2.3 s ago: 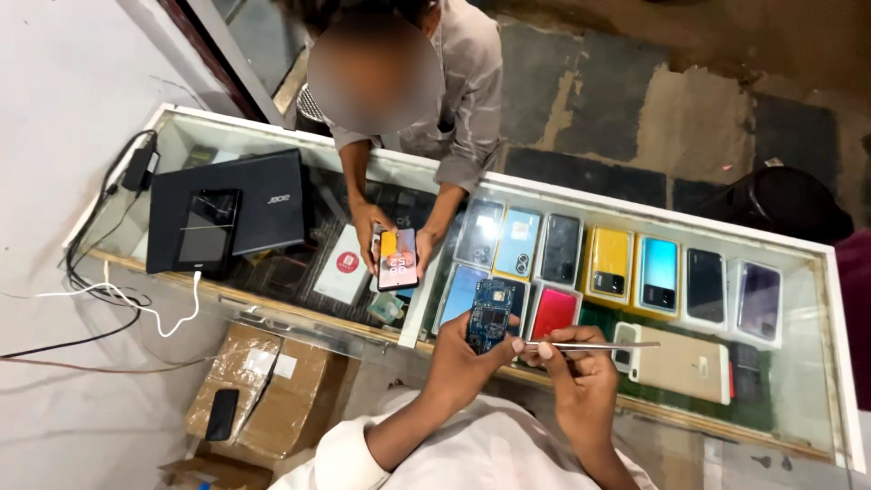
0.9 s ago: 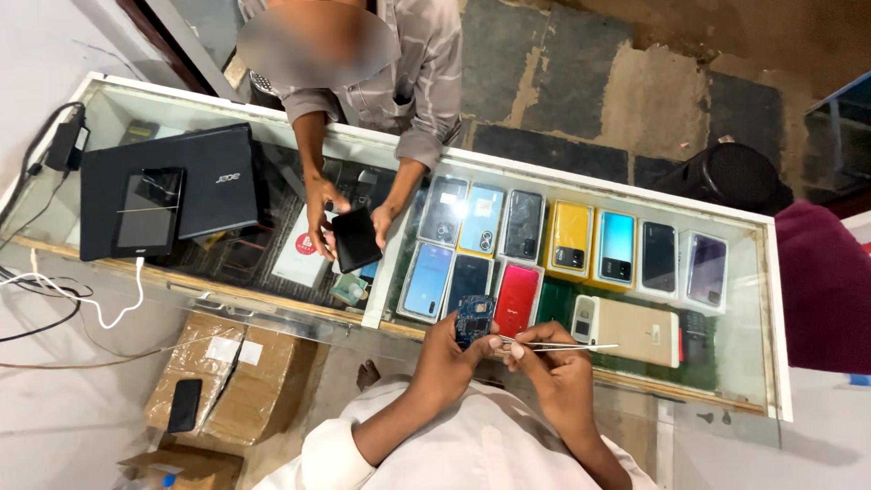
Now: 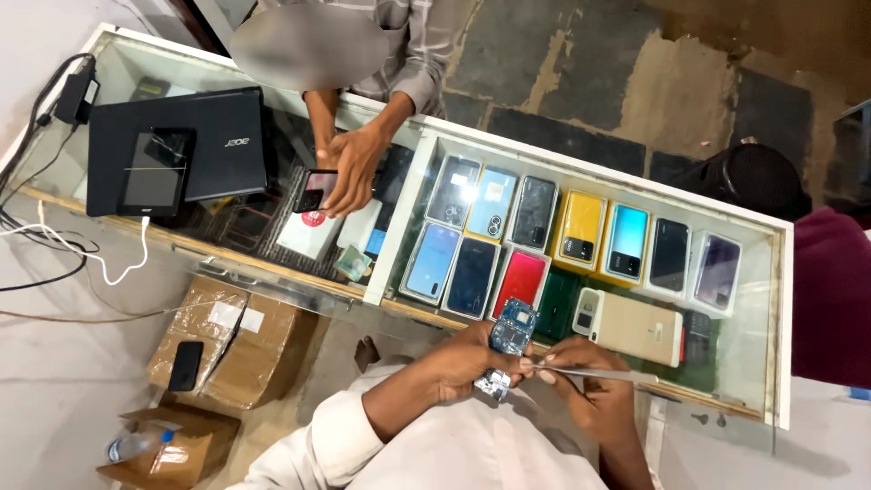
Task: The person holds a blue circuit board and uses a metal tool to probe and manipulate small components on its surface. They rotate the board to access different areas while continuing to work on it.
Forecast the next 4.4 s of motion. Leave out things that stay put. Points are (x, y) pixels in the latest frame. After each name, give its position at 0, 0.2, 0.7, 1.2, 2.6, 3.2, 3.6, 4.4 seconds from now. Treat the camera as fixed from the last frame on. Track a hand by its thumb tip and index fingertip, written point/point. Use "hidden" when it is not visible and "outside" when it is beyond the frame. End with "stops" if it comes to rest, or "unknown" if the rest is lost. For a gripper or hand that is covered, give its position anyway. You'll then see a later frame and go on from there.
blue circuit board: (506, 346) (501, 349) (475, 319) (434, 287) (510, 287) (505, 313) (494, 301) (471, 327)
metal tweezers: (589, 372) (586, 382) (574, 345) (575, 316) (604, 363) (580, 399) (568, 389) (559, 403)
left hand: (523, 365)/(528, 352) (518, 369)/(523, 354) (502, 337)/(498, 325) (465, 299)/(459, 288) (464, 259)/(540, 275) (448, 296)/(544, 304) (436, 283)/(531, 293) (413, 307)/(502, 312)
right hand: (545, 373)/(554, 361) (551, 379)/(549, 372) (535, 347)/(534, 340) (541, 310)/(541, 305) (575, 351)/(579, 341) (551, 362)/(558, 365) (531, 349)/(542, 351) (518, 365)/(531, 367)

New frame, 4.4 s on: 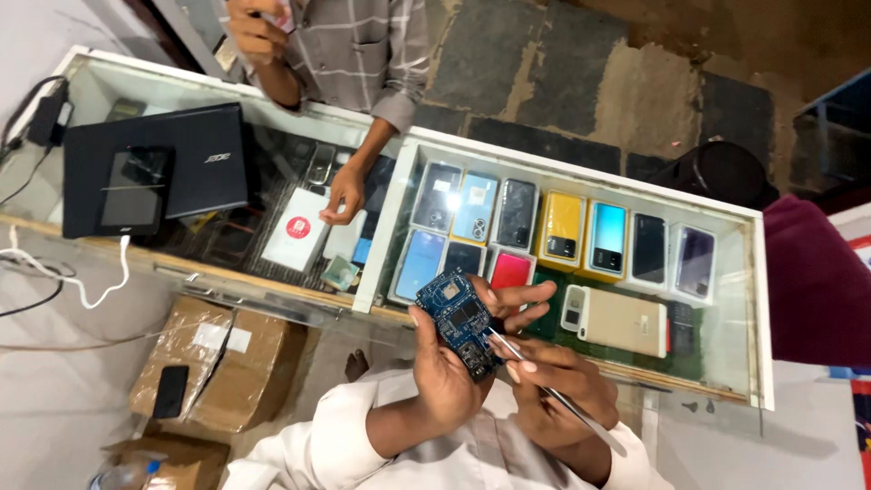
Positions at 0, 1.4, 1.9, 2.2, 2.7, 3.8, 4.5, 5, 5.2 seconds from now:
blue circuit board: (463, 323) (420, 342) (425, 346) (439, 351) (421, 363) (416, 357) (435, 346) (418, 347) (416, 344)
metal tweezers: (554, 392) (517, 402) (527, 421) (543, 427) (529, 429) (518, 426) (528, 425) (511, 415) (510, 411)
left hand: (404, 306)/(493, 305) (357, 326)/(442, 329) (361, 328)/(443, 333) (376, 330)/(457, 335) (347, 348)/(441, 344) (350, 336)/(436, 330) (373, 319)/(452, 315) (359, 315)/(429, 333) (355, 314)/(425, 330)
right hand: (511, 358)/(524, 358) (481, 373)/(483, 373) (489, 388)/(493, 391) (504, 388)/(512, 396) (493, 393)/(495, 400) (483, 391)/(485, 399) (488, 387)/(491, 392) (471, 383)/(473, 388) (470, 379)/(475, 387)

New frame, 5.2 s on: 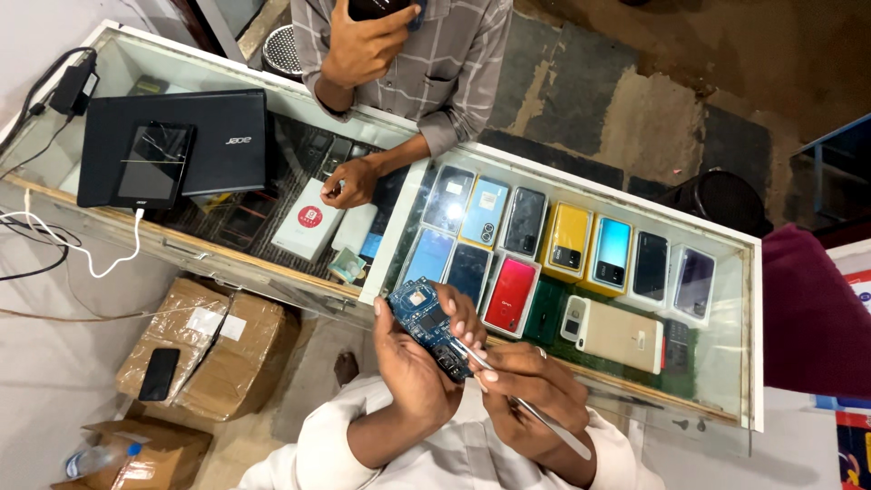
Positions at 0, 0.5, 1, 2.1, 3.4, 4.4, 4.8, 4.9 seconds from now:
blue circuit board: (433, 328) (447, 316) (472, 300) (475, 303) (457, 305) (379, 330) (381, 319) (382, 318)
metal tweezers: (521, 399) (536, 391) (547, 387) (551, 374) (536, 351) (482, 341) (494, 335) (497, 333)
left hand: (376, 294)/(443, 314) (391, 280)/(459, 302) (423, 261)/(486, 289) (421, 269)/(505, 269) (402, 272)/(500, 249) (319, 321)/(398, 292) (322, 310)/(399, 287) (324, 308)/(399, 289)
right hand: (482, 367)/(489, 372) (496, 359)/(503, 361) (513, 350)/(518, 349) (516, 338)/(523, 337) (504, 329)/(514, 329) (446, 330)/(452, 324) (456, 323)/(464, 319) (459, 321)/(467, 318)

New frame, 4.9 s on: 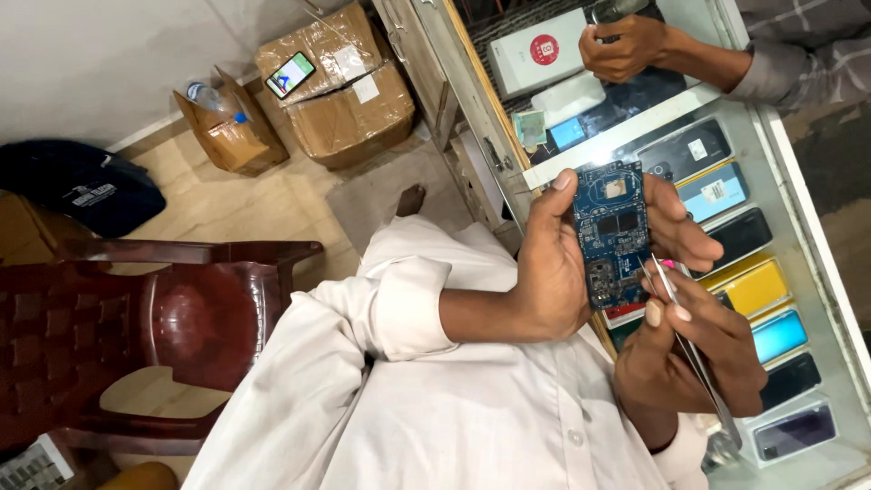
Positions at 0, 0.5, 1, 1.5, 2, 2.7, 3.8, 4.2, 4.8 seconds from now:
blue circuit board: (612, 234) (596, 240) (664, 272) (701, 285) (700, 267) (693, 268) (665, 273) (660, 273) (666, 276)
metal tweezers: (695, 351) (670, 368) (708, 398) (726, 408) (714, 393) (714, 389) (690, 390) (680, 390) (681, 390)
left hand: (563, 170)/(664, 226) (539, 177)/(643, 226) (610, 186)/(702, 279) (671, 186)/(753, 294) (676, 174)/(741, 277) (672, 178)/(728, 276) (650, 184)/(696, 280) stops
right hand: (665, 303)/(673, 307) (630, 314)/(649, 323) (684, 343)/(701, 353) (703, 352)/(723, 364) (698, 334)/(722, 347) (695, 326)/(718, 340) (673, 323)/(692, 341) (665, 324)/(683, 343) (668, 324)/(683, 346)

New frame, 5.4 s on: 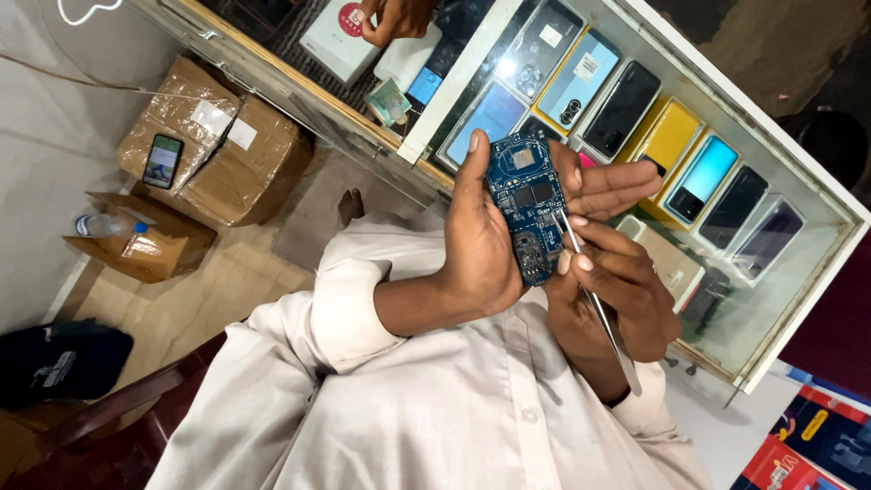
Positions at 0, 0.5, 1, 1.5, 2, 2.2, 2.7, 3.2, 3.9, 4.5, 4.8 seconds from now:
blue circuit board: (529, 207) (517, 256) (377, 325) (344, 335) (391, 383) (390, 400) (335, 365) outside (144, 489) outside outside
metal tweezers: (599, 302) (594, 311) (468, 369) (355, 382) (393, 438) (387, 465) (338, 411) outside outside outside outside
left hand: (471, 129)/(558, 202) (451, 201)/(555, 203) (271, 299)/(229, 262) (208, 345)/(174, 320) unknown
right hand: (563, 250)/(582, 264) (551, 283)/(567, 282) (424, 355)/(445, 350) (346, 385)/(364, 394) (388, 416)/(402, 430) (383, 431)/(399, 448) (337, 385)/(342, 401) outside outside outside outside

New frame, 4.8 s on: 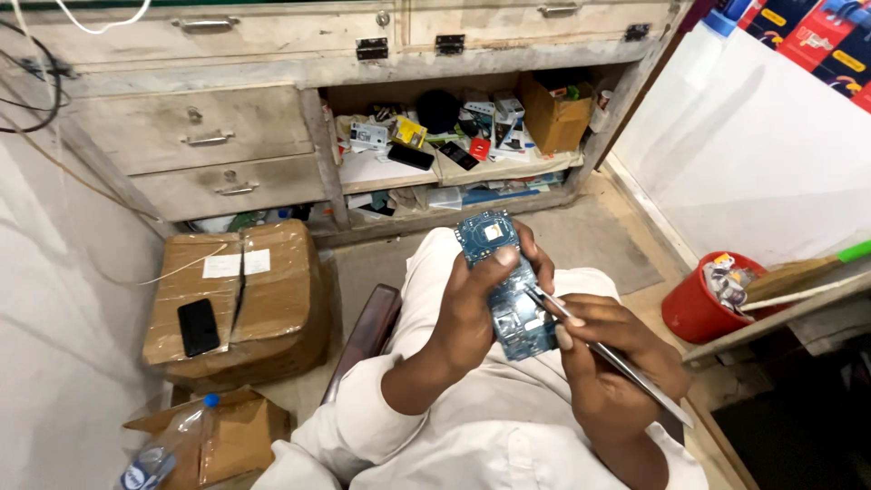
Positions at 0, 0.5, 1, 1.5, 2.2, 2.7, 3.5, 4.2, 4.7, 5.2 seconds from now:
blue circuit board: (506, 284) (508, 295) (489, 297) (499, 294) (501, 296) (508, 300) (519, 306) (505, 306) (515, 307) (525, 305)
metal tweezers: (610, 355) (602, 385) (579, 381) (590, 375) (593, 376) (604, 381) (614, 383) (626, 418) (671, 421) (690, 382)
left hand: (506, 250)/(529, 255) (508, 257)/(529, 263) (495, 276)/(518, 276) (501, 267)/(525, 269) (507, 268)/(529, 274) (514, 271)/(538, 277) (516, 267)/(546, 292) (504, 268)/(529, 280) (544, 296)/(544, 284) (570, 305)/(564, 305)
right hand: (569, 332)/(575, 325) (562, 344)/(568, 343) (542, 350)/(549, 345) (549, 342)/(553, 335) (555, 338)/(560, 327) (563, 334)/(572, 328) (573, 349)/(579, 342) (599, 395)/(630, 398) (622, 363)/(660, 359) (619, 327)/(661, 333)

